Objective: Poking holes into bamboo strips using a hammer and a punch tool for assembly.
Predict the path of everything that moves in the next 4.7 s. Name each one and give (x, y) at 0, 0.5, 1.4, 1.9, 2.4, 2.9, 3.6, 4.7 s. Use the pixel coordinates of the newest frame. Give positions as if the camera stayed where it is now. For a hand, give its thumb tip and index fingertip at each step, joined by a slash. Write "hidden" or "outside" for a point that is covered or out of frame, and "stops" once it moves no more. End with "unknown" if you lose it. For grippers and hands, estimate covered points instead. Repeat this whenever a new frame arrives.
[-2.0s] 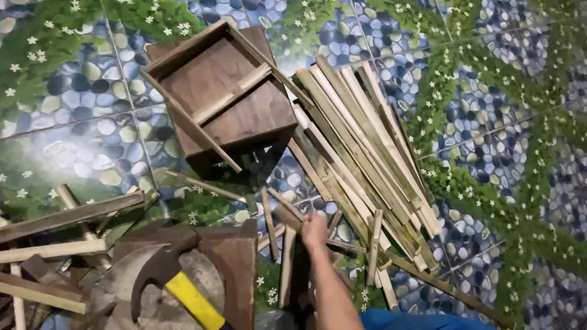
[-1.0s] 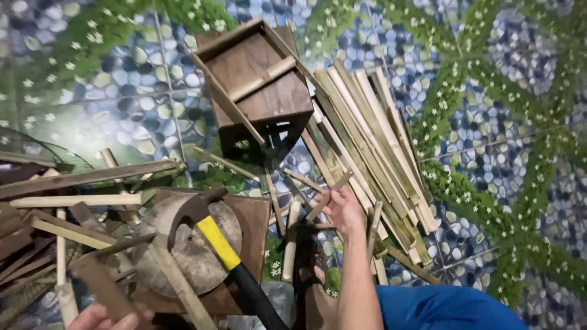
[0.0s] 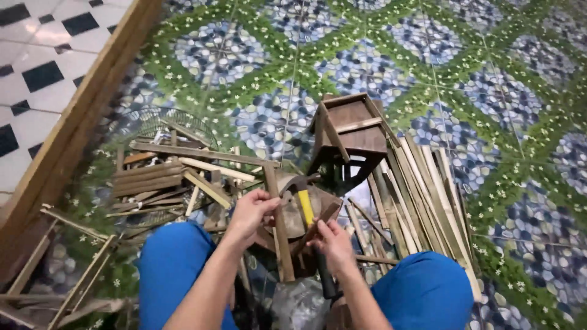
U-shaped bamboo frame: (278, 220) (269, 219) (236, 206) (237, 203) (238, 200) (262, 206) (257, 208) hidden
short dark bamboo stick: (315, 228) (316, 225) (389, 226) (389, 226) (389, 226) hidden hidden hidden
short brown bamboo piece: hidden hidden hidden hidden (371, 266) (368, 228) (323, 200) hidden
left hand: (278, 200)/(268, 205) (270, 204)/(262, 203) (219, 228)/(217, 224) unknown
right hand: (319, 222)/(317, 230) (326, 214)/(323, 214) (392, 272)/(394, 275) (371, 282)/(387, 275) (368, 271)/(369, 272) (363, 251)/(367, 256) (325, 223)/(330, 215) unknown

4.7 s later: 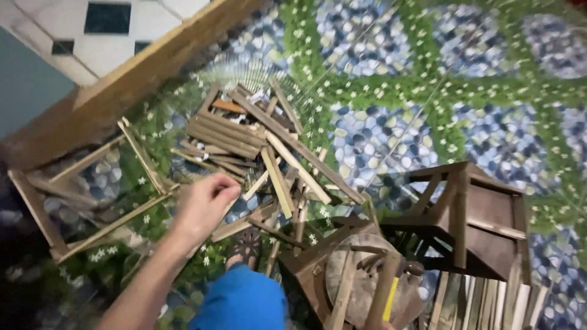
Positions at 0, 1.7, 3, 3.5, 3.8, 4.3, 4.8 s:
U-shaped bamboo frame: hidden hidden hidden hidden (376, 274) (348, 307) outside
flat pale bamboo strip: hidden (288, 198) (274, 238) stops
thin bamboo crosspiece stick: hidden hidden (230, 229) (244, 225) (265, 228) (233, 230) outside
left hand: (251, 199)/(254, 198) (281, 185)/(288, 184) (258, 217)/(251, 212) (256, 222)/(257, 225) (246, 246)/(259, 247) (240, 281)/(248, 255) outside

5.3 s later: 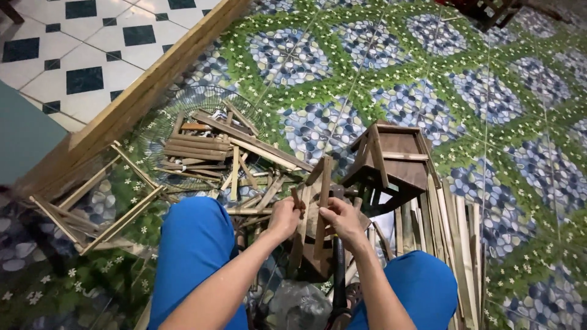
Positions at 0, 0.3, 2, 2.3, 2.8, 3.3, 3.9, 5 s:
thin bamboo crosspiece stick: (296, 200) (305, 197) (310, 209) stops
left hand: (298, 209)/(303, 208) (301, 206)/(310, 206) (296, 222)/(297, 219) (304, 225)/(302, 217) (307, 223)/(307, 221) (306, 221)/(305, 222) (310, 219)/(305, 218) (294, 221)/(296, 222)
right hand: (320, 209)/(320, 206) (320, 206)/(321, 203) (321, 199)/(319, 194) (323, 200)/(321, 196) (317, 200)/(315, 196) (311, 200)/(310, 197) (315, 199)/(313, 196) (322, 198)/(318, 200)

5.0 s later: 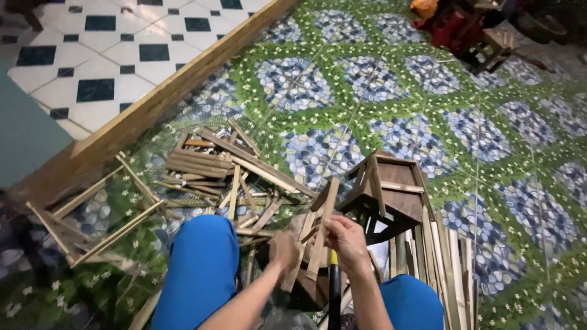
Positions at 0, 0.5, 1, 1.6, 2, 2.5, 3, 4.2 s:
U-shaped bamboo frame: (314, 229) (321, 235) (327, 228) (317, 225) (318, 227) (317, 227) (320, 227) (306, 222)
thin bamboo crosspiece stick: (309, 235) (316, 235) (326, 235) (311, 238) (314, 236) (314, 236) (317, 234) (301, 231)
left hand: (294, 243)/(296, 244) (328, 232)/(333, 227) (325, 227)/(321, 217) (321, 227)/(321, 218) (326, 229)/(325, 221) (324, 229)/(324, 222) (324, 227)/(327, 223) (310, 216)/(314, 218)
right hand: (325, 222)/(321, 224) (326, 222)/(322, 224) (328, 270)/(339, 267) (302, 245)/(311, 238) (306, 241)/(308, 250) (305, 242)/(304, 248) (305, 243)/(311, 245) (315, 249)/(313, 249)

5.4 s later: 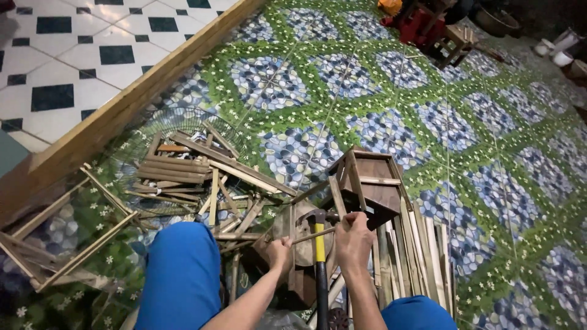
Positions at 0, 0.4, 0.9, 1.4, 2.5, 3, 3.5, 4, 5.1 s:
U-shaped bamboo frame: (319, 218) (312, 221) (311, 222) (315, 223) (322, 224) (316, 227) (314, 226) (317, 227) (289, 223)
thin bamboo crosspiece stick: (312, 237) (313, 233) (312, 228) (316, 228) (322, 229) (321, 231) (310, 230) (312, 232) (295, 236)
left hand: (291, 239)/(288, 241) (306, 244)/(310, 230) (321, 232)/(325, 234) (321, 232)/(325, 232) (325, 233)/(330, 229) (321, 233)/(327, 232) (309, 225)/(318, 238) (311, 229)/(321, 228) (288, 222)/(291, 227)
right hand: (341, 226)/(345, 221) (325, 223)/(332, 219) (317, 228)/(320, 227) (327, 223)/(328, 224) (335, 221)/(333, 222) (331, 225)/(328, 226) (326, 223)/(323, 225) (326, 224)/(319, 224) (307, 240)/(304, 233)

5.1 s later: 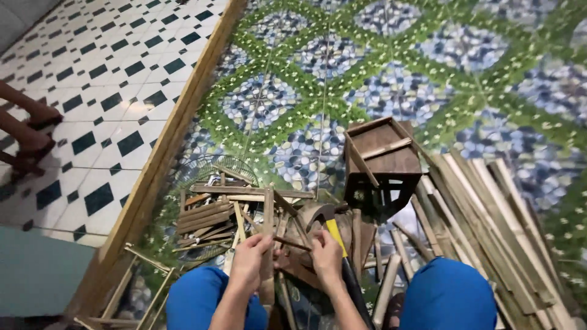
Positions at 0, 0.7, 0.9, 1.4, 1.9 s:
U-shaped bamboo frame: (283, 234) (282, 228) (282, 226) (275, 231) (277, 222)
left hand: (271, 236)/(277, 239) (263, 236)/(268, 233) (264, 235)/(270, 233) (245, 246)/(255, 242) (233, 256)/(246, 246)
right hand: (312, 241)/(309, 235) (308, 246)/(311, 244) (312, 242)/(314, 242) (310, 250)/(312, 245) (326, 228)/(327, 219)

